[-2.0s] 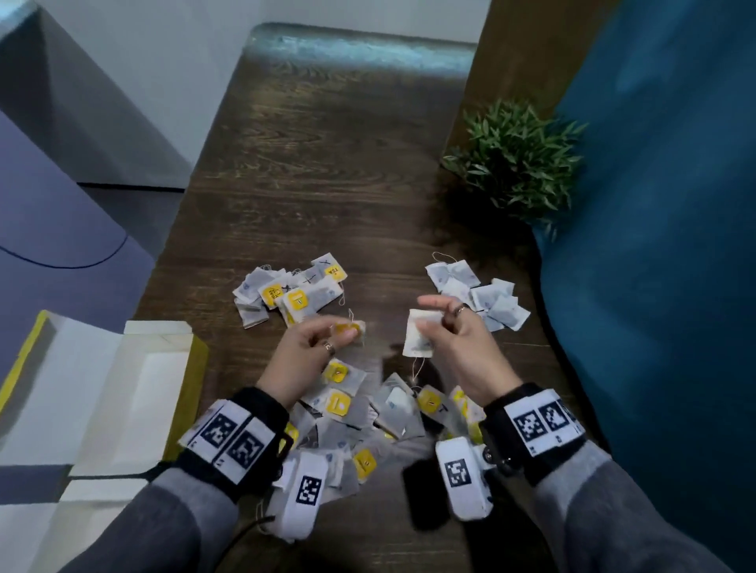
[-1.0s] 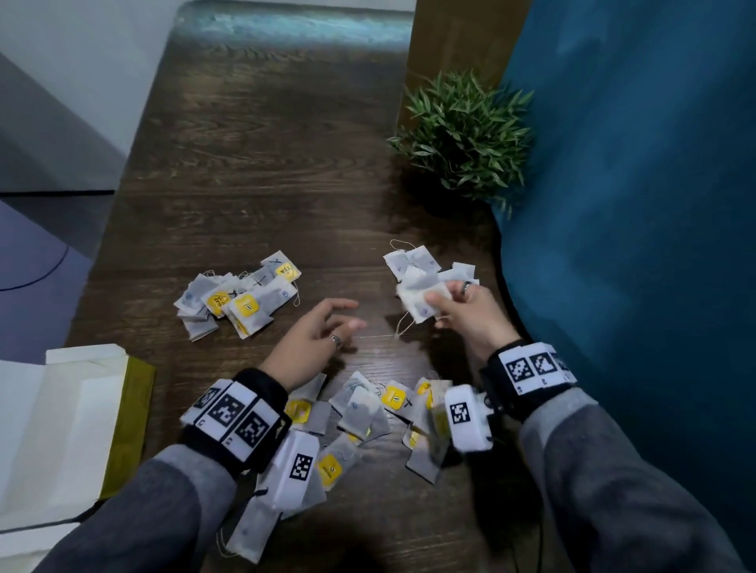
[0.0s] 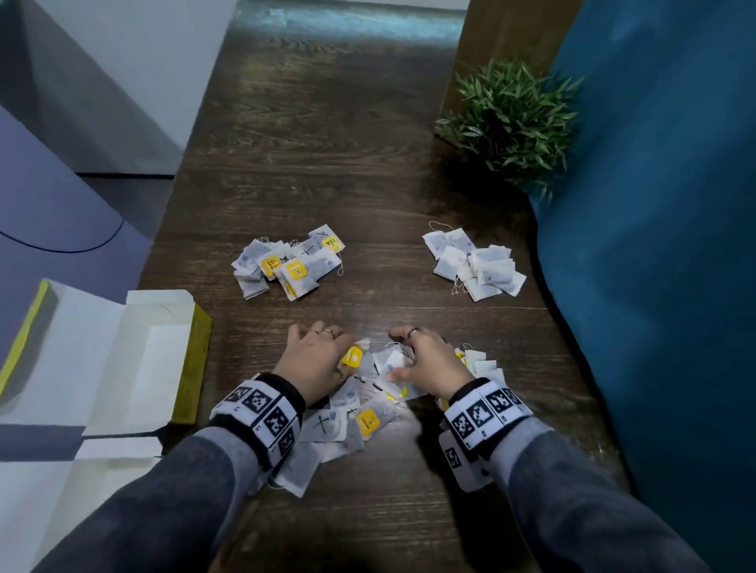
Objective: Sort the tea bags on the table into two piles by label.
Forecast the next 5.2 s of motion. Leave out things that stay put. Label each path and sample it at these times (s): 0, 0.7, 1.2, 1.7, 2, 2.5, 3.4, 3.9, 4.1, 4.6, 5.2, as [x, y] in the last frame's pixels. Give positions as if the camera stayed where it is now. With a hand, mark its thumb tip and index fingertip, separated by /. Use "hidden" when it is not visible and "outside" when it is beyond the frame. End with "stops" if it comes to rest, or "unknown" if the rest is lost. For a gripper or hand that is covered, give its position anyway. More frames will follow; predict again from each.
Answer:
tea bag with yellow and red tag: hidden [344, 345] [351, 346] [341, 323] [317, 317] [323, 317] [313, 318] [299, 318] [291, 316] [237, 314] [214, 323]
white tea bag with pink mark: hidden hidden hidden hidden hidden hidden [337, 324] [329, 322] [315, 322] [270, 316] [254, 326]
tea bag with yellow tag: hidden [387, 335] [390, 319] [426, 304] [427, 310] [376, 344] [377, 324] [377, 306] [346, 316] [310, 295] [280, 281]
left hand: [355, 359]/[359, 329] [351, 330]/[360, 343] [355, 333]/[373, 334] [334, 350]/[356, 313] [343, 356]/[357, 312] [362, 326]/[359, 330] [357, 332]/[357, 314] [340, 334]/[340, 313] [331, 331]/[336, 317] [268, 313]/[280, 310] [246, 327]/[256, 311]
right hand: [385, 376]/[389, 336] [384, 340]/[386, 336] [382, 323]/[390, 316] [418, 304]/[413, 298] [420, 309]/[414, 301] [388, 353]/[381, 353] [380, 336]/[371, 316] [391, 297]/[386, 298] [356, 307]/[355, 312] [315, 291]/[319, 289] [289, 260]/[285, 261]

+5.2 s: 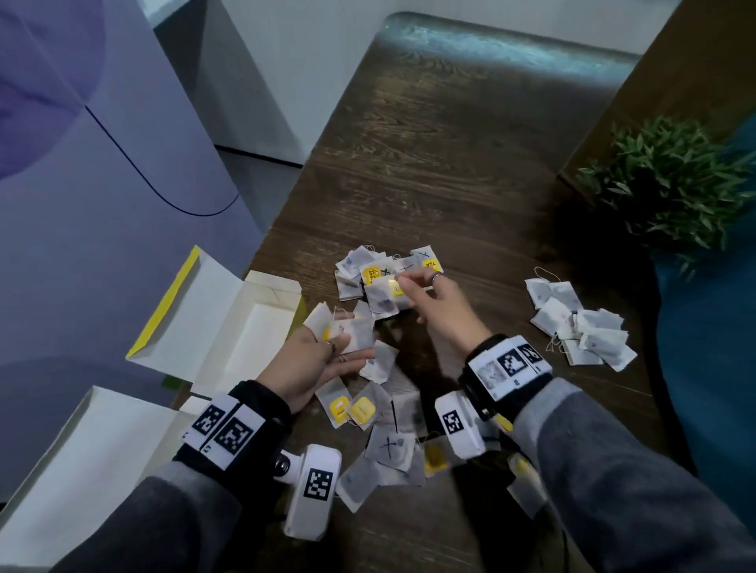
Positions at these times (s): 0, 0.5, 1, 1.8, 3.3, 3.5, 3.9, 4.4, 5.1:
tea bag with yellow and red tag: [319, 320] [365, 325] [349, 326] [361, 339] [357, 361] [329, 357] [325, 349] [408, 343] hidden
white tea bag with pink mark: [352, 333] [414, 351] [402, 340] [408, 351] [402, 390] [374, 382] [373, 372] [486, 363] [592, 334]
tea bag with dangling yellow tag: hidden hidden [407, 407] [474, 377] [452, 339] [409, 296] [414, 303] stops
left hand: [346, 333]/[357, 318] [401, 334]/[411, 325] [383, 330]/[399, 326] [387, 343]/[400, 338] [390, 373]/[400, 367] [363, 366]/[370, 362] [358, 356]/[366, 351] [406, 303]/[448, 322] [368, 348]/[375, 338]
right hand: [399, 278]/[395, 278] [390, 404]/[386, 393] [398, 384]/[392, 402] [474, 362]/[470, 373] [438, 306]/[485, 311] [391, 258]/[420, 270] [432, 287]/[438, 275] [467, 365]/[475, 357] [570, 336]/[583, 328]

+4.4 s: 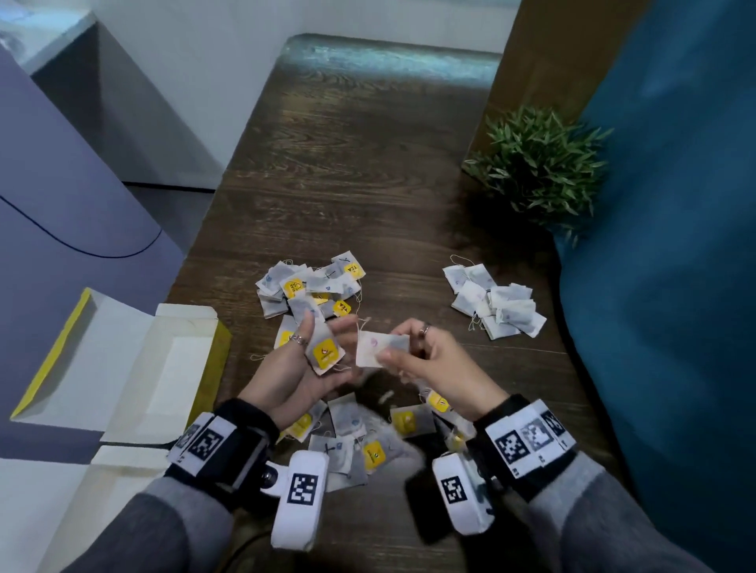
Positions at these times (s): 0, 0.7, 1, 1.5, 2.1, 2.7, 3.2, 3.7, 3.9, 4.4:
white tea bag with pink mark: [383, 350] [499, 307] [499, 313] stops
white tea bag with blue mark: [345, 415] [345, 415] [345, 415] [357, 415] [381, 381] [376, 371] [398, 385] [381, 422] [360, 434] [394, 428]
white tea bag marked X: [332, 452] [332, 452] [332, 452] [332, 452] [332, 452] [332, 452] [332, 452] [327, 453] [344, 420] [389, 431]
tea bag with yellow tag: [300, 424] [300, 424] [300, 424] [265, 419] [244, 414] [272, 415] hidden hidden hidden hidden
tea bag with yellow tag: [306, 415] [306, 415] [306, 415] [306, 415] [333, 379] [339, 376] stops
left hand: [313, 308]/[358, 319] [293, 360]/[301, 348] [262, 410]/[285, 371] [279, 394]/[278, 373] [296, 347]/[309, 351] [313, 362]/[337, 345] [344, 394]/[328, 377] [320, 436]/[326, 443] [350, 417]/[338, 417] [295, 479]/[307, 467]
right hand: [380, 356]/[386, 348] [486, 312]/[497, 303] [390, 364]/[394, 343] [355, 418]/[359, 398] [380, 371]/[379, 370] [386, 363]/[380, 358] [402, 374]/[400, 371] [383, 417]/[383, 404] [361, 431]/[366, 423] [388, 410]/[394, 412]

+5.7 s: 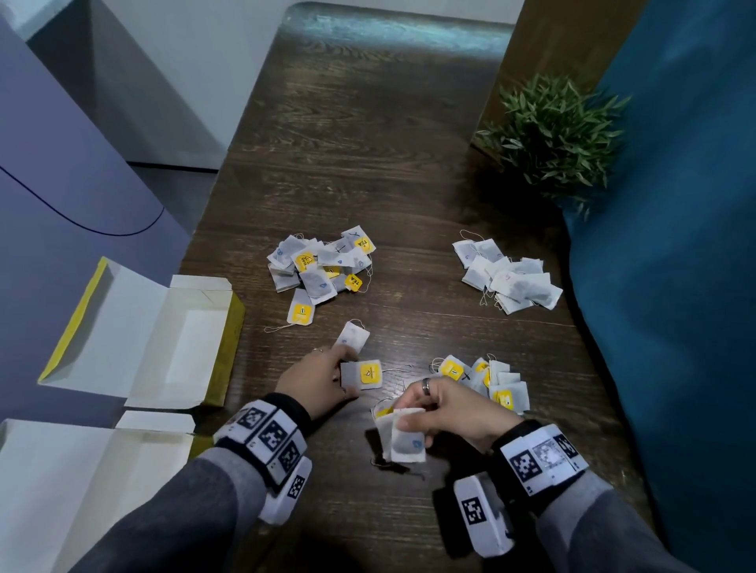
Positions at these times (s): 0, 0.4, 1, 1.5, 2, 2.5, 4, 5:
white tea bag with blue mark: [408, 435] [448, 379] [473, 334] [516, 301] [482, 287] [439, 290] [439, 316] [527, 307]
white tea bag marked X: [392, 435] [436, 368] [470, 322] [458, 309] [446, 293] [432, 277] hidden hidden
tea bag with yellow tag: [352, 338] [352, 338] [352, 338] [352, 338] [380, 345] [367, 362] [348, 302] [348, 302]
white tea bag: hidden [343, 345] [345, 378] [346, 375] [371, 346] [360, 356] hidden hidden
tea bag with yellow tag: [361, 375] [394, 416] [394, 416] [394, 416] [394, 416] [394, 416] hidden [390, 421]
left hand: [360, 389]/[356, 360] [328, 345]/[345, 329] [351, 371]/[343, 347] [352, 375]/[347, 343] [377, 352]/[365, 349] [363, 359]/[357, 356] [427, 250]/[438, 228] [383, 408]/[393, 376]
right hand: [394, 421]/[394, 415] [444, 368]/[444, 363] [477, 331]/[482, 327] [527, 296]/[531, 295] [491, 277]/[493, 274] [452, 277]/[450, 270] [431, 315]/[421, 305] [450, 382]/[460, 366]

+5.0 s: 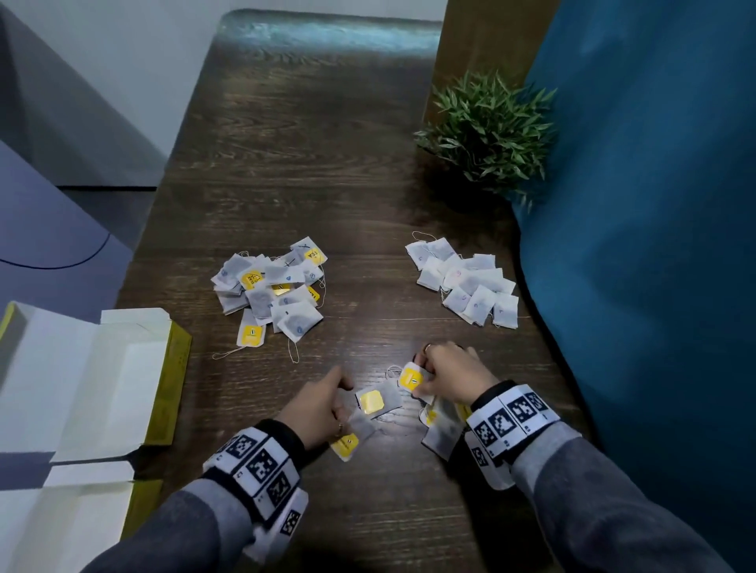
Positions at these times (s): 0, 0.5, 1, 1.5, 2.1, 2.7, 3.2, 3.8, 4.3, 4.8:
tea bag with yellow tag: [378, 399] [354, 397] [328, 394] [344, 363] [370, 351] [368, 329] hidden hidden hidden hidden
tea bag with yellow tag: [351, 437] [301, 399] [308, 439] [314, 388] [320, 343] [322, 377] [335, 345] [334, 360] [331, 356] [304, 365]
yellow-tagged tea bag marked X: [415, 380] [395, 350] [352, 368] [363, 336] [391, 328] [402, 315] [370, 352] [372, 352] [351, 369] [323, 353]
left hand: [343, 425]/[351, 390] [306, 391]/[327, 370] [318, 414]/[346, 414] [317, 396]/[333, 370] [331, 351]/[315, 318] [320, 371]/[345, 367] [336, 334]/[348, 343] [331, 351]/[337, 356] [324, 352]/[334, 354] [315, 341]/[344, 350]
right hand: [410, 389]/[420, 371] [396, 347]/[406, 351] [349, 360]/[341, 360] [364, 332]/[366, 334] [392, 319]/[392, 323] [403, 308]/[403, 316] [367, 350]/[371, 357] [377, 356]/[378, 337] [366, 362]/[367, 364] [335, 357]/[332, 356]

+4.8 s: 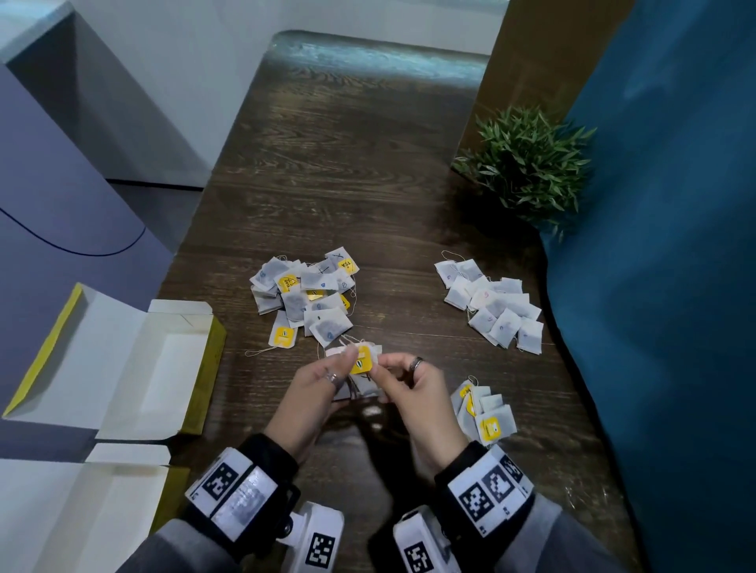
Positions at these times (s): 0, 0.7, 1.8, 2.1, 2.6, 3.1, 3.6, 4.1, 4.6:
yellow-tagged tea bag marked X: [363, 359] [318, 293] stops
white tea bag: hidden [460, 459] [437, 436] [390, 404] [373, 393] [358, 399] [350, 372] [358, 365] [315, 329]
tea bag with yellow tag: [496, 424] [496, 424] [503, 427] [475, 387] [404, 382] [395, 374] [408, 365] [387, 362] [477, 321]
left hand: [355, 347]/[380, 358] [317, 298]/[311, 276] [441, 440]/[428, 397] [390, 397]/[403, 387] [392, 379]/[394, 374] [355, 358]/[352, 376] [365, 399]/[364, 345] [370, 364]/[376, 341] [314, 324]/[315, 305]
right hand: [371, 365]/[369, 363] [494, 324]/[494, 318] [501, 425]/[514, 416] [477, 385]/[492, 384] [417, 374]/[429, 377] [409, 367]/[424, 368] [423, 382]/[433, 392] [378, 391]/[384, 387] [474, 326]/[477, 320]

